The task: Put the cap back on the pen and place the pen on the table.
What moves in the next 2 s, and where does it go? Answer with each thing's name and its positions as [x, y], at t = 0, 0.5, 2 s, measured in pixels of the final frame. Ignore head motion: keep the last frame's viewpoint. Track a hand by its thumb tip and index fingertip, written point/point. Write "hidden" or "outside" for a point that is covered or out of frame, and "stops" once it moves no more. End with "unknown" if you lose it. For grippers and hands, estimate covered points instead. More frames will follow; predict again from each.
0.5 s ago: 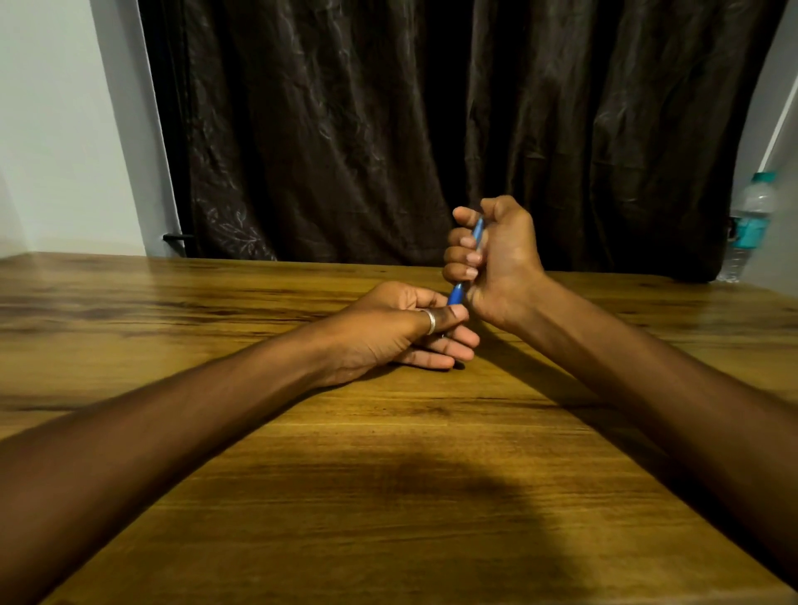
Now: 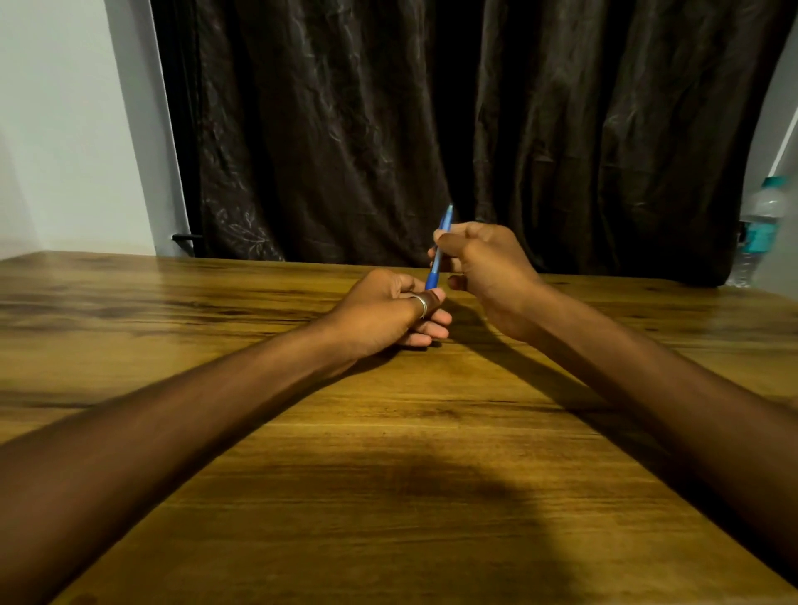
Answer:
blue pen: [439, 253] [457, 326] [448, 341]
teal pen cap: hidden [411, 323] [423, 341]
left hand: [444, 286]/[447, 303] [406, 319]/[399, 328] [406, 323]/[390, 313]
right hand: [440, 234]/[430, 243] [440, 315]/[450, 321] [438, 278]/[450, 317]

